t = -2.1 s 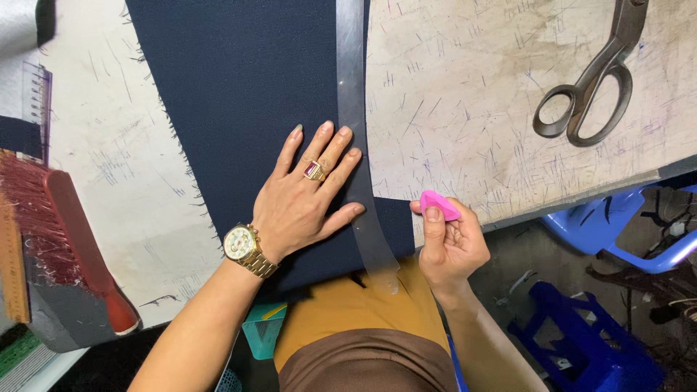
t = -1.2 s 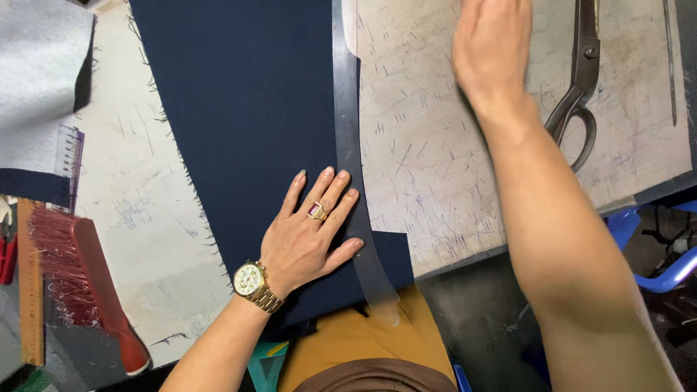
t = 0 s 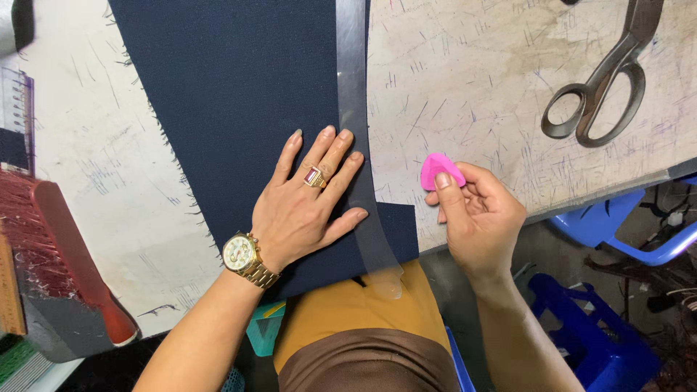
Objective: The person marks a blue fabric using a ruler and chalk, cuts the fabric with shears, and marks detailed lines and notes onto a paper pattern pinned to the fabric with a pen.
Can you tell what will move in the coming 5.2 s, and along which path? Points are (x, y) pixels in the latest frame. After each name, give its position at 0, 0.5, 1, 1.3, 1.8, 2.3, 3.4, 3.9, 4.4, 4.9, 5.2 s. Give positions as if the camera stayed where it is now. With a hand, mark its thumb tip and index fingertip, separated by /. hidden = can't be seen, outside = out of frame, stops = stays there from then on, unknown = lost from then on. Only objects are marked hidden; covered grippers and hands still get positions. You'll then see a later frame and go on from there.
large navy fabric panel: (251, 111) (251, 111) (251, 111) (251, 111) (251, 111) (251, 111) (251, 111) (251, 111) (251, 111) (268, 137) (263, 144)
long clear curved ruler: (352, 96) (353, 97) (353, 97) (353, 92) (355, 93) (354, 93) (353, 92) (276, 108) (138, 143) stops
pink triangular tailor's chalk: (440, 172) (420, 169) (414, 166) (415, 182) (393, 128) (383, 112) (401, 198) (480, 174) stops
large metal tailor's shears: (624, 52) (624, 52) (624, 52) (624, 52) (624, 52) (624, 52) (624, 52) (624, 52) (610, 86) (415, 272) (396, 277)
left hand: (368, 210)/(361, 155) (366, 209)/(361, 155) (368, 209)/(361, 155) (368, 208)/(360, 155) (368, 208)/(362, 154) (368, 207)/(361, 154) (367, 209)/(360, 153) (295, 230)/(299, 189) (388, 240)/(364, 235) (377, 242)/(368, 237) (369, 245)/(364, 238)
right hand: (440, 176)/(440, 164) (422, 175)/(427, 155) (418, 174)/(421, 157) (421, 187)/(404, 171) (395, 135)/(402, 115) (385, 114)/(389, 119) (404, 204)/(407, 188) (508, 168)/(516, 156) (586, 153)/(595, 122) (411, 331)/(407, 313) (393, 338)/(390, 323)

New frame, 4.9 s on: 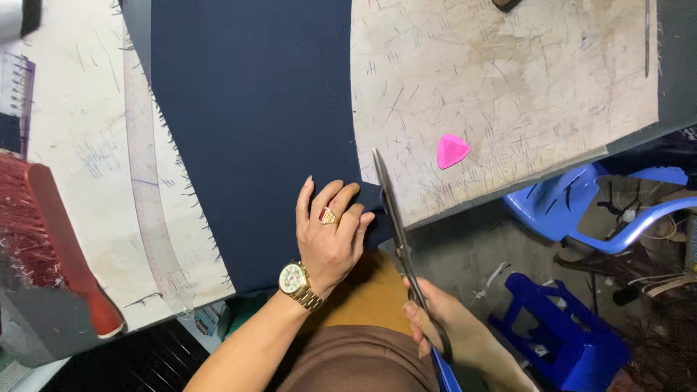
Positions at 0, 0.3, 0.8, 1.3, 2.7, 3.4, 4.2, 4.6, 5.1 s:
large navy fabric panel: (267, 120) (265, 127) (266, 136) (267, 137) (267, 133) (262, 133) (261, 130) (258, 130) (262, 116)
large metal tailor's shears: (403, 248) (385, 252) (380, 251) (375, 248) (369, 243) (365, 230) (360, 227) (357, 225) (520, 149)
left hand: (370, 212)/(361, 210) (363, 213)/(356, 211) (361, 213)/(355, 212) (362, 214)/(356, 211) (351, 212)/(354, 216) (339, 211)/(347, 216) (336, 209)/(344, 217) (338, 212)/(346, 216) (330, 234)/(307, 186)
right hand: (402, 304)/(397, 291) (386, 310)/(381, 301) (372, 308)/(379, 314) (368, 304)/(373, 315) (352, 296)/(362, 296) (349, 283)/(353, 279) (342, 281)/(348, 282) (342, 278)/(349, 283) (476, 197)/(491, 174)

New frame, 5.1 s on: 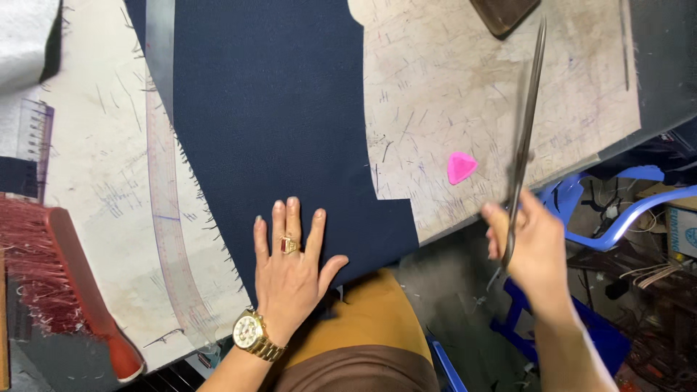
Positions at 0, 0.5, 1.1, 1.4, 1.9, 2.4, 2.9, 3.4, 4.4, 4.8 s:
long clear curved ruler: (161, 158) (161, 158) (161, 158) (161, 158) (161, 158) (161, 158) (158, 180) (136, 167) (3, 331) (3, 331)
large metal tailor's shears: (521, 163) (554, 94) (558, 94) (606, 85) stops
left hand: (344, 254)/(321, 210) (372, 235)/(363, 206) (443, 249)/(431, 215) (362, 264)/(358, 236) (331, 257)/(330, 251) (318, 259)/(318, 250) (277, 260)/(276, 245) (199, 299)/(174, 274) (195, 331)/(175, 334) (282, 290)/(259, 288)
right hand: (482, 209)/(493, 186) (513, 126)/(527, 129) (515, 135)/(542, 132) (423, 228)/(419, 219) (406, 214)/(407, 201) (411, 229)/(413, 216) (410, 227)/(415, 211) (425, 229)/(427, 212) (473, 165)/(470, 159) (469, 119)/(468, 107)

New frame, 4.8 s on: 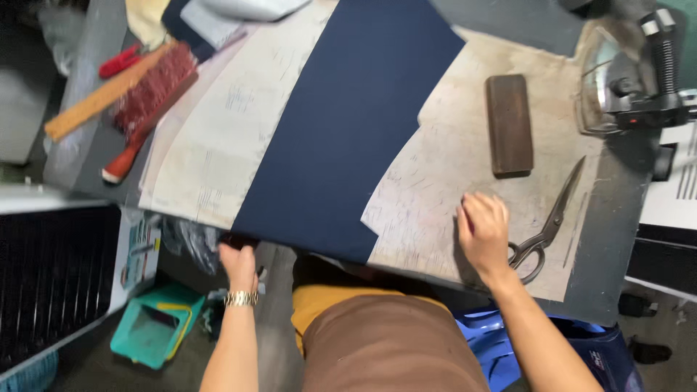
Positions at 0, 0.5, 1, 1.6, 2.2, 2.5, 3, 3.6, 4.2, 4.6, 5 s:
large navy fabric panel: (332, 152) (321, 165) (325, 126) (328, 130) (443, 137) (420, 11) (293, 139) (297, 149) stops
left hand: (251, 250)/(237, 237) (242, 268)/(237, 265) (213, 151)/(203, 165) (271, 207)/(259, 207) (329, 96)/(354, 90) outside (168, 160)/(179, 149) (266, 143)/(263, 120) (272, 121)/(266, 94) (270, 126)/(261, 97) (222, 91)/(224, 85)
right hand: (453, 210)/(456, 203) (342, 127)/(354, 101) (397, 81)/(409, 63) (243, 246)/(280, 190) (689, 250)/outside (669, 188)/(661, 148) (433, 204)/(434, 195) (373, 180)/(386, 163) (378, 155)/(395, 138) (386, 153)/(403, 137) (389, 155)/(406, 143)

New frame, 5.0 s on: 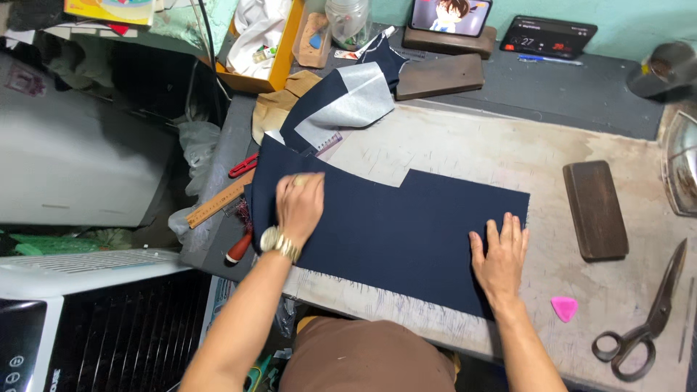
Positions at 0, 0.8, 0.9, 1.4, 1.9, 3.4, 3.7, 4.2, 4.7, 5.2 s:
short clear straight ruler: (321, 146) (407, 185) (421, 192) (510, 233) (499, 256) (520, 250) stops
left hand: (323, 183)/(324, 178) (332, 134)/(333, 130) (344, 114)/(343, 112) (523, 149)/(525, 148) (492, 267)/(497, 228) (517, 266)/(524, 226) (517, 266)/(524, 226) (516, 266)/(523, 226) (518, 266)/(523, 225) (519, 283)/(519, 221)
right hand: (470, 235)/(487, 223) (501, 350)/(508, 343) (503, 350)/(510, 342) (544, 343)/(550, 334) (496, 360)/(495, 353) (507, 352)/(505, 346) stops

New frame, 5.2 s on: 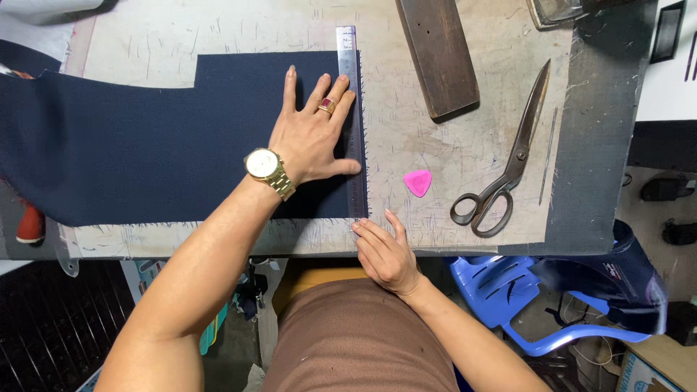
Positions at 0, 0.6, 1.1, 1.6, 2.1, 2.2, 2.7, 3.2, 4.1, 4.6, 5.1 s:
pink triangular tailor's chalk: (417, 182) (417, 182) (417, 182) (417, 182) (417, 182) (417, 182) (417, 183) (395, 148) (377, 45) (365, 40) (365, 97)
left hand: (364, 169)/(352, 91) (361, 184)/(351, 90) (360, 184)/(351, 90) (356, 189)/(349, 93) (356, 189)/(349, 93) (355, 189)/(349, 93) stops
right hand: (360, 245)/(356, 240) (362, 244)/(357, 241) (360, 245)/(356, 241) (356, 244)/(353, 239) (355, 243)/(353, 238) (356, 245)/(353, 239) (407, 191)/(421, 173) (396, 143)/(382, 137) (370, 49)/(369, 51) (366, 45)/(368, 36) (363, 104)/(361, 99)

